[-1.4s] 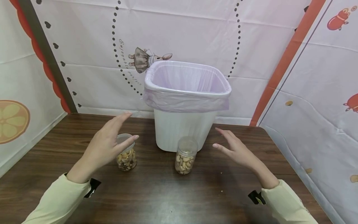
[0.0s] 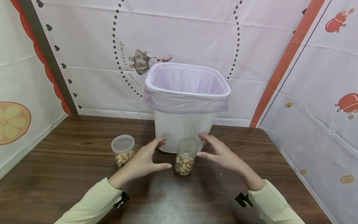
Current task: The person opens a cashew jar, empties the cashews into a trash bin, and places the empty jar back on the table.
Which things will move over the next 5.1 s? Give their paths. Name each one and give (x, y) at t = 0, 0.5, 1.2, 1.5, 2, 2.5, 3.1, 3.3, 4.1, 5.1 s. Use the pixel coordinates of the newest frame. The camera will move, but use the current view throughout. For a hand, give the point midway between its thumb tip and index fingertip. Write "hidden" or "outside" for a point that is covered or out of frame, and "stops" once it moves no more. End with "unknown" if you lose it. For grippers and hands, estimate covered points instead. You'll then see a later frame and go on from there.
clear plastic cashew jar: (185, 160) (185, 160) (185, 160) (185, 161) (185, 161) (185, 160) (184, 160) (184, 159) (182, 152) (179, 153)
clear plastic jar lid: (187, 146) (187, 146) (187, 146) (187, 146) (188, 146) (188, 146) (190, 145) (191, 143) (196, 142) (195, 144)
left hand: (166, 151) (172, 156) (175, 159) (179, 162) (182, 162) (182, 163) (181, 160) (180, 160) (179, 156) (176, 157)
right hand: (196, 145) (192, 147) (186, 148) (185, 147) (183, 148) (183, 148) (184, 147) (185, 146) (191, 142) (192, 143)

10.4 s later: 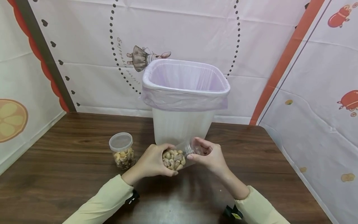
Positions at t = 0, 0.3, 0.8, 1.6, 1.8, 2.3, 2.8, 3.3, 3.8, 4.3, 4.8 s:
left hand: (175, 162) (174, 161) (172, 158) (171, 155) (171, 155) (170, 156) (171, 156) (172, 159) (171, 161) stops

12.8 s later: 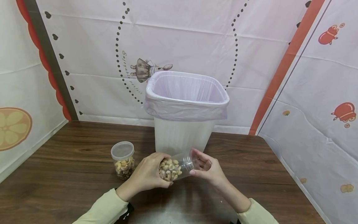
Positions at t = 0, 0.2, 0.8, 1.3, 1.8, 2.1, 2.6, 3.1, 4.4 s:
right hand: (189, 160) (190, 160) (188, 160) (189, 160) (189, 161) (189, 162) (191, 161) (190, 161) (196, 165)

